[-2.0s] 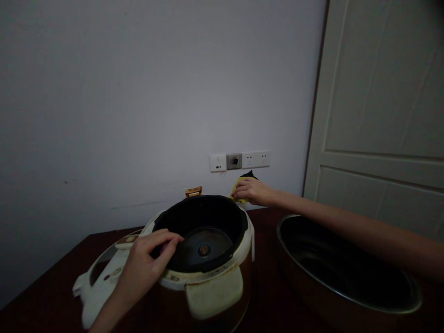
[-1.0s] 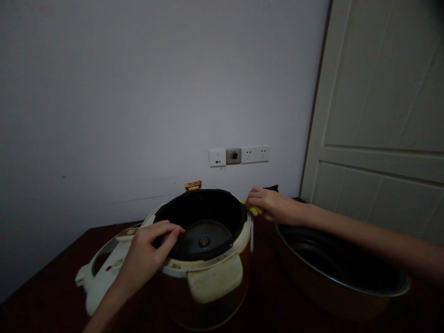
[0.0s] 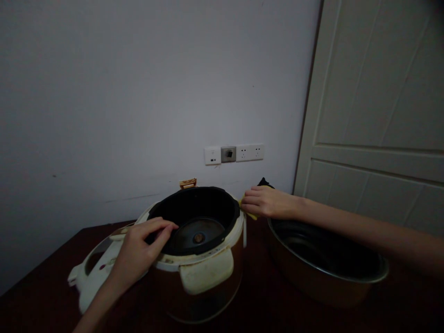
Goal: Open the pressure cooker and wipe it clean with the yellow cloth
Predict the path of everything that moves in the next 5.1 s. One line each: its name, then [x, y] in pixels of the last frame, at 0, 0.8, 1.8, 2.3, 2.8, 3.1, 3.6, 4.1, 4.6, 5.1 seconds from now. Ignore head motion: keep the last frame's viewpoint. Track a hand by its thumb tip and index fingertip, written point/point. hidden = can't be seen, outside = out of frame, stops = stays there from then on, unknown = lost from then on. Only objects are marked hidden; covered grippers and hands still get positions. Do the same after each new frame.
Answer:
yellow cloth: [253, 207] [257, 190] [249, 217] [235, 245] [233, 249] [204, 272] [249, 267] [248, 273] [247, 179] [216, 184]
orange and white pressure cooker body: [196, 250] [194, 252] [190, 257] [190, 258] [189, 260] [188, 260] [189, 262] [190, 262] [192, 258] [195, 257]
left hand: [172, 227]/[176, 230] [171, 227]/[177, 231] [168, 231]/[178, 234] [168, 231]/[178, 233] [169, 231]/[177, 233] [170, 230]/[178, 233] [170, 231]/[178, 233] [169, 231]/[178, 233] [132, 213]/[139, 212] [145, 220]/[150, 233]
right hand: [247, 210]/[244, 211] [246, 206]/[247, 206] [239, 231]/[242, 233] [234, 249]/[223, 250] [232, 243]/[226, 246] [211, 263]/[193, 265] [256, 280]/[228, 278] [254, 293]/[232, 294] [242, 176]/[235, 171] [211, 191]/[213, 192]

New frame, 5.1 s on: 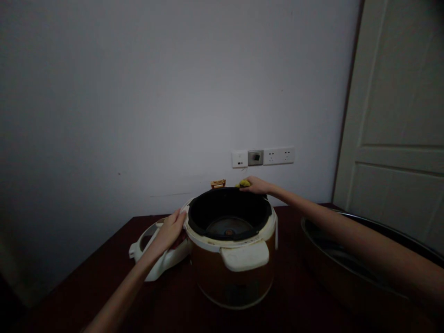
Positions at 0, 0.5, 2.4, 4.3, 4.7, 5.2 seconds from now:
yellow cloth: [245, 184] [243, 185] [290, 197] [282, 198] [284, 194] [277, 218]
orange and white pressure cooker body: [231, 245] [231, 244] hidden [235, 235] [235, 236] [233, 238]
right hand: [241, 191]/[242, 192] [248, 192]/[244, 193] [284, 197]/[281, 195] [276, 202]/[271, 204] [285, 193]/[273, 199] [275, 217]/[267, 221]

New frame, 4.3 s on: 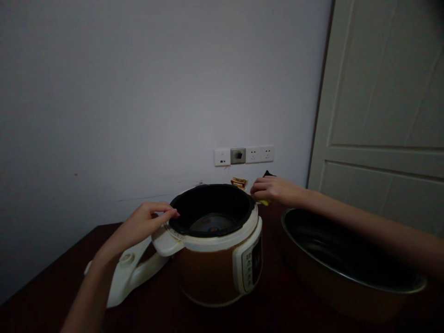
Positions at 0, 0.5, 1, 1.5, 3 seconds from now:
yellow cloth: [264, 198] [266, 194] [260, 220] [259, 207] [246, 244]
orange and white pressure cooker body: [214, 243] [213, 244] [212, 247] [211, 250] [209, 253]
left hand: [177, 213]/[180, 220] [176, 215]/[179, 221] [174, 214]/[179, 222] [171, 218]/[178, 223] [171, 220]/[176, 225]
right hand: [258, 202]/[253, 204] [267, 192]/[255, 199] [257, 219]/[249, 224] [262, 209]/[252, 214] [250, 232]/[242, 240]

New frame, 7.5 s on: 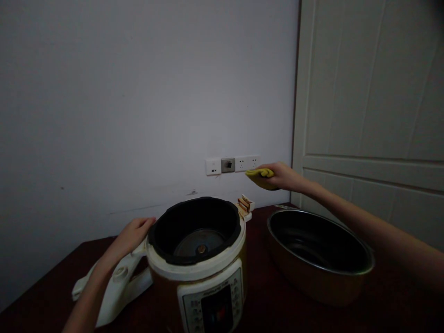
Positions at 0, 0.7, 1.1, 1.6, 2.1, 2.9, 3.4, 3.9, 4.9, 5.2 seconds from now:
yellow cloth: [262, 178] [247, 191] [250, 197] [262, 204] [251, 197] [246, 198] [248, 206] [242, 200] [268, 191] [271, 190]
right hand: [260, 181]/[254, 178] [257, 193]/[238, 191] [258, 201]/[240, 198] [268, 205]/[251, 205] [259, 200]/[242, 201] [250, 200]/[242, 201] [254, 208]/[243, 206] [246, 199]/[238, 197] [267, 187]/[253, 178] [270, 185]/[257, 176]

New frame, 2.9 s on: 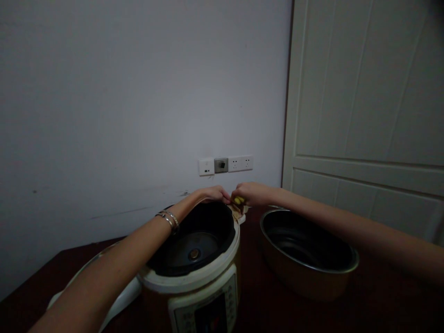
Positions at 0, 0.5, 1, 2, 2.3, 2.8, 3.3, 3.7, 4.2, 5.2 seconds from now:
yellow cloth: [239, 200] [242, 209] [236, 201] [262, 193] [265, 192] [232, 188] [233, 205] [236, 211] [242, 209] [236, 207]
orange and white pressure cooker body: [191, 269] [190, 270] [191, 270] [192, 270] [193, 270] [192, 271] [192, 272] [194, 278] [194, 279] [190, 272]
right hand: [243, 202]/[236, 202] [247, 210]/[237, 208] [240, 201]/[231, 198] [261, 189]/[247, 179] [264, 187]/[251, 178] [241, 188]/[230, 187] [239, 209]/[234, 207] [242, 215]/[236, 213] [246, 215]/[246, 218] unknown

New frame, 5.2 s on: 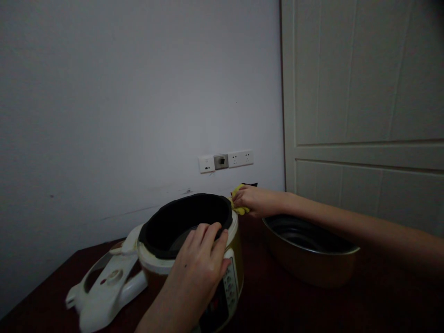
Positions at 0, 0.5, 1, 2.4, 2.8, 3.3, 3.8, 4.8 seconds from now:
yellow cloth: [234, 198] [232, 198] [241, 202] [242, 192] [239, 208] [243, 206] [238, 205] [247, 200]

